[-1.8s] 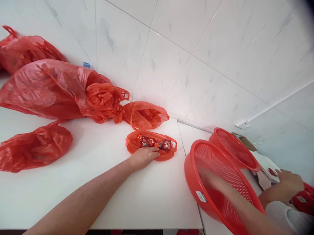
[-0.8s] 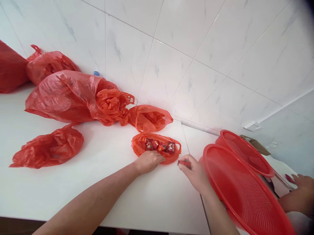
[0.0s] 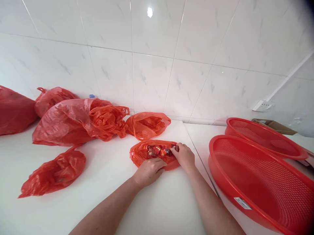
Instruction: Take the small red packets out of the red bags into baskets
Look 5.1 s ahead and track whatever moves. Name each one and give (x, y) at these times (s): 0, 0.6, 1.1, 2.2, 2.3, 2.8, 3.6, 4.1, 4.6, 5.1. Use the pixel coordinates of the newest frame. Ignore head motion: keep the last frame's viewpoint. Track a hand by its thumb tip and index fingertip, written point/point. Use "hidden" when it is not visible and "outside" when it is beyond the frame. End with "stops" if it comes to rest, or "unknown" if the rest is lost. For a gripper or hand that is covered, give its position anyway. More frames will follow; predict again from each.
small red packet: (175, 149) (178, 144) (164, 150) (171, 146) (172, 145) (167, 153) hidden hidden hidden hidden
left hand: (161, 169)/(167, 168) (159, 167)/(162, 161) (159, 167)/(164, 168) (162, 156)/(167, 153) (163, 156)/(166, 155) (153, 149)/(154, 150) (150, 149)/(153, 148) (144, 152)/(149, 147) (144, 147)/(147, 143) (153, 150)/(153, 148)
right hand: (173, 148)/(177, 148) (176, 146)/(178, 143) (165, 150)/(164, 151) (173, 148)/(169, 145) (174, 149)/(171, 144) (171, 154)/(166, 152) (164, 155)/(165, 157) (166, 158)/(169, 160) (163, 159)/(168, 161) (162, 158)/(164, 160)

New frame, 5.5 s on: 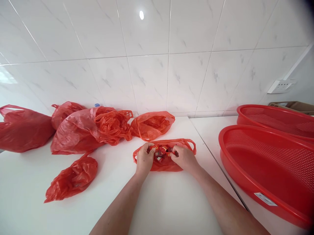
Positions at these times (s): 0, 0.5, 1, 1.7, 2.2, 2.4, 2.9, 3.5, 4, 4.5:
small red and gold packet: (172, 153) (173, 152) (168, 156) (179, 144) (178, 143) (178, 143) (178, 144) (179, 144) (176, 148) (178, 147)
left hand: (154, 149)/(154, 146) (154, 152)/(158, 149) (158, 155)/(160, 150) (155, 153)/(162, 148) (165, 162)/(167, 152) stops
right hand: (172, 153)/(176, 156) (173, 152)/(174, 154) (170, 156)/(171, 158) (179, 145)/(181, 147) (179, 144)/(181, 146) (179, 144)/(180, 146) (179, 144)/(179, 145) (180, 143)/(181, 144) (178, 147)/(178, 149) (178, 146)/(179, 149)

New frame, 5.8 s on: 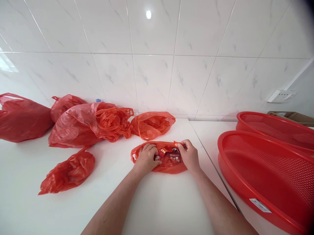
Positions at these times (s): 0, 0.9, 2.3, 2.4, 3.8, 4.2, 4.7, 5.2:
small red and gold packet: (179, 144) (169, 154) hidden hidden hidden hidden hidden hidden
small dark red packet: hidden hidden hidden hidden (170, 157) (176, 156) (178, 155) (178, 153)
right hand: (179, 144)/(180, 146) (171, 151)/(171, 154) (169, 153)/(166, 155) (168, 155)/(165, 158) (168, 160)/(165, 155) (174, 159)/(177, 159) (176, 158)/(179, 156) (178, 153)/(179, 155)

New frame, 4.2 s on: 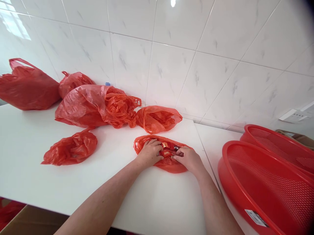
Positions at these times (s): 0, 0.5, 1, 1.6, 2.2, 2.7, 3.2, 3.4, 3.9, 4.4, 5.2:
left hand: (161, 157)/(163, 153) (161, 158)/(163, 154) (162, 159)/(163, 153) (170, 174)/(166, 170) (178, 179)/(172, 178) (163, 159)/(164, 153) (160, 157)/(165, 153) (160, 157)/(164, 155) (158, 155)/(162, 150) (165, 156)/(168, 154) (163, 159)/(165, 161)
right hand: (174, 156)/(178, 157) (177, 156)/(180, 154) (180, 152)/(180, 153) (176, 154)/(179, 154) (178, 153)/(178, 152) (177, 154)/(180, 156) (177, 153)/(178, 152) (173, 153)/(171, 150) (170, 159)/(164, 153) (180, 152)/(177, 150) (173, 159)/(174, 157)

